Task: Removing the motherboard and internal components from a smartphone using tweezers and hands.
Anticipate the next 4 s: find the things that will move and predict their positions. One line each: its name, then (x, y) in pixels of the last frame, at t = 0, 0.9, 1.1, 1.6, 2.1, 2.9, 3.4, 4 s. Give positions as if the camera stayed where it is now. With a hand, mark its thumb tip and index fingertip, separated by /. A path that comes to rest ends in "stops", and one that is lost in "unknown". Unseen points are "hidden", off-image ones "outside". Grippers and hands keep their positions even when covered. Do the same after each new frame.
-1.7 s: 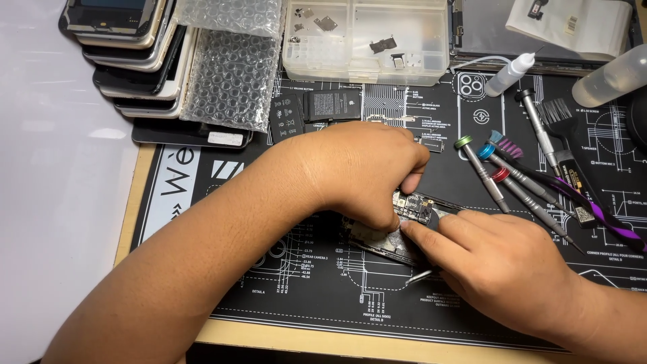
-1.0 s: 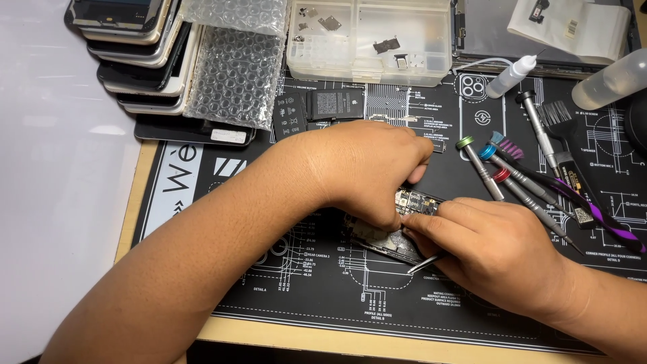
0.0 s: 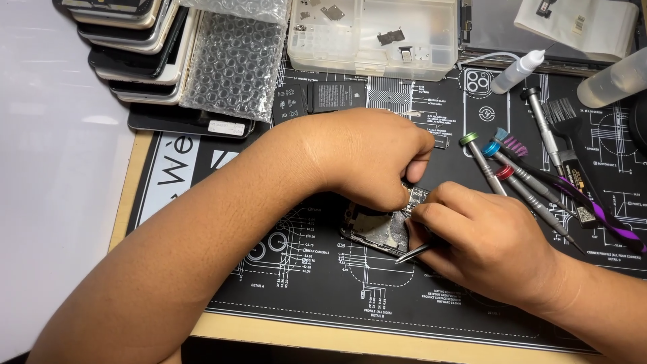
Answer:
black tweezers: (421, 249) (415, 241) (416, 241) (412, 244) (417, 251) (422, 274) (414, 288) (426, 288)
left hand: (392, 188)/(404, 183) (389, 192)/(403, 184) (394, 209)/(405, 185) (375, 210)/(403, 186) (386, 208)/(406, 185) (363, 209)/(398, 187) (345, 246)/(387, 191) (363, 232)/(369, 211)
right hand: (414, 223)/(422, 218) (408, 220)/(439, 228) (407, 221)/(433, 226) (405, 220)/(429, 225) (403, 231)/(411, 218) (398, 257)/(404, 219) (394, 275)/(396, 230) (415, 266)/(403, 230)

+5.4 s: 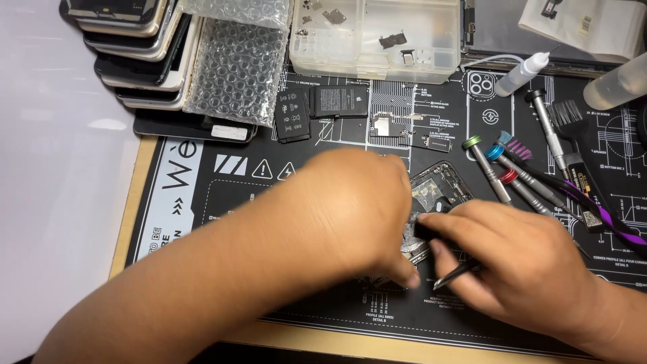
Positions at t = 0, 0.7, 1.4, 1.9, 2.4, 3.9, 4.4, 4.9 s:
opened smartphone chassis: (417, 214) (440, 236) (442, 250) (437, 248) (449, 251) (447, 255) stops
black tweezers: (461, 270) (524, 139) (523, 134) stops
left hand: (422, 289)/(388, 210) (396, 276)/(421, 194) (365, 222)/(408, 160) (353, 223)/(346, 208) (374, 225)/(358, 215) stops
right hand: (437, 244)/(424, 218) (545, 155)/(539, 141) (536, 158)/(538, 152) (480, 248)/(467, 212) (451, 220)/(446, 216) (441, 210)/(444, 214) (442, 207)/(451, 217) (444, 202)/(451, 211)

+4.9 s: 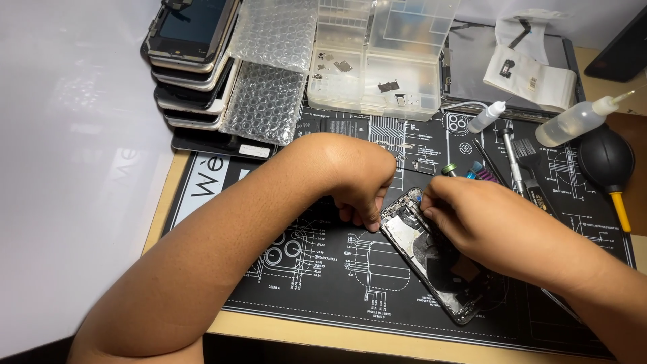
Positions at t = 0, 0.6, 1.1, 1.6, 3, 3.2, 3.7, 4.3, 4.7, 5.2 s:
right hand: (430, 212)/(437, 220) (453, 206)/(413, 210) (428, 214)/(423, 208) (424, 213)/(416, 206) (414, 206)/(417, 208) (414, 205)/(420, 204) (411, 203)/(425, 207) (411, 202)/(425, 209) (417, 199)/(420, 205) (428, 213)/(423, 208)

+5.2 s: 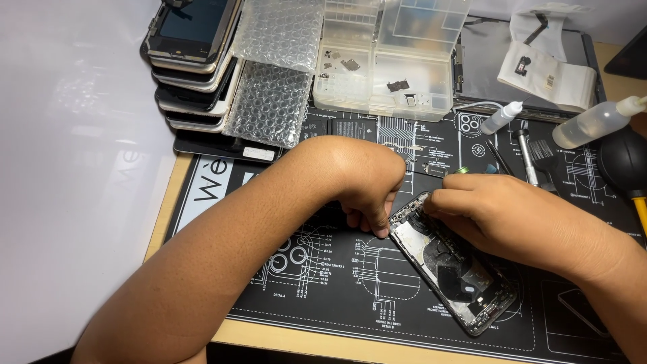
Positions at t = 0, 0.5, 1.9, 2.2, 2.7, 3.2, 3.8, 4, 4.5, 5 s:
right hand: (440, 219)/(434, 213) (440, 221)/(429, 215) (444, 222)/(427, 211) (444, 221)/(427, 212) (438, 220)/(433, 212) (427, 212)/(429, 214) (424, 210)/(435, 216) (429, 217)/(427, 216) (459, 224)/(437, 211) (447, 223)/(451, 215)

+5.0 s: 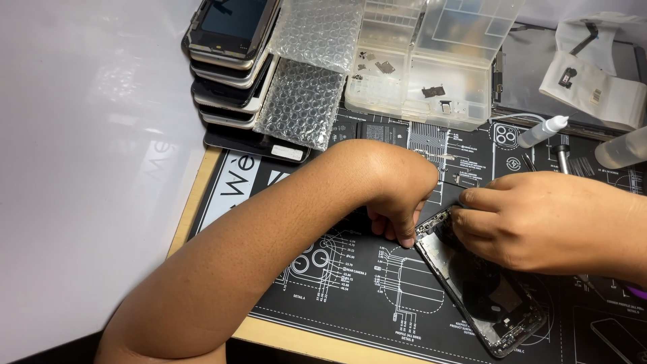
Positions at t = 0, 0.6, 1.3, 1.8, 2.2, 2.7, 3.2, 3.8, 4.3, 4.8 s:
opened smartphone chassis: (479, 281) (480, 284) (480, 282) (479, 284) (466, 294) (416, 278) (411, 273) stops
left hand: (409, 249)/(399, 240) (409, 250)/(397, 240) (411, 251)/(400, 242) (413, 246)/(405, 245) (419, 232)/(410, 241) (421, 196)/(410, 212) (407, 215)/(431, 208) stops
right hand: (478, 240)/(483, 232) (467, 248)/(474, 238) (507, 236)/(487, 226) (508, 271)/(506, 263) (506, 300)/(488, 270) (477, 342)/(467, 269) (498, 262)/(483, 247) (469, 259)/(463, 247) (466, 255)/(474, 251) (455, 246)/(474, 253)

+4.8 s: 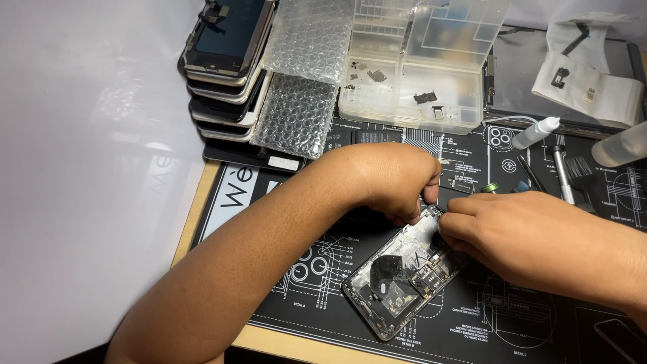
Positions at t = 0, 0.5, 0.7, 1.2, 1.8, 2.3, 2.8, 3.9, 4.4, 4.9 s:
left hand: (407, 219)/(426, 207) (410, 222)/(429, 206) (408, 222)/(429, 207) (408, 217)/(428, 207) (409, 221)/(428, 207) (411, 221)/(429, 207) (413, 223)/(429, 208) (410, 214)/(437, 205) (409, 212)/(439, 209) (406, 215)/(440, 211)
right hand: (453, 244)/(473, 251) (461, 243)/(467, 244) (461, 242)/(464, 243) (472, 245)/(460, 237) (474, 246)/(478, 246) (456, 254)/(473, 251) (455, 245)/(467, 247) (485, 235)/(497, 237) (499, 232)/(454, 234) (489, 243)/(447, 247)

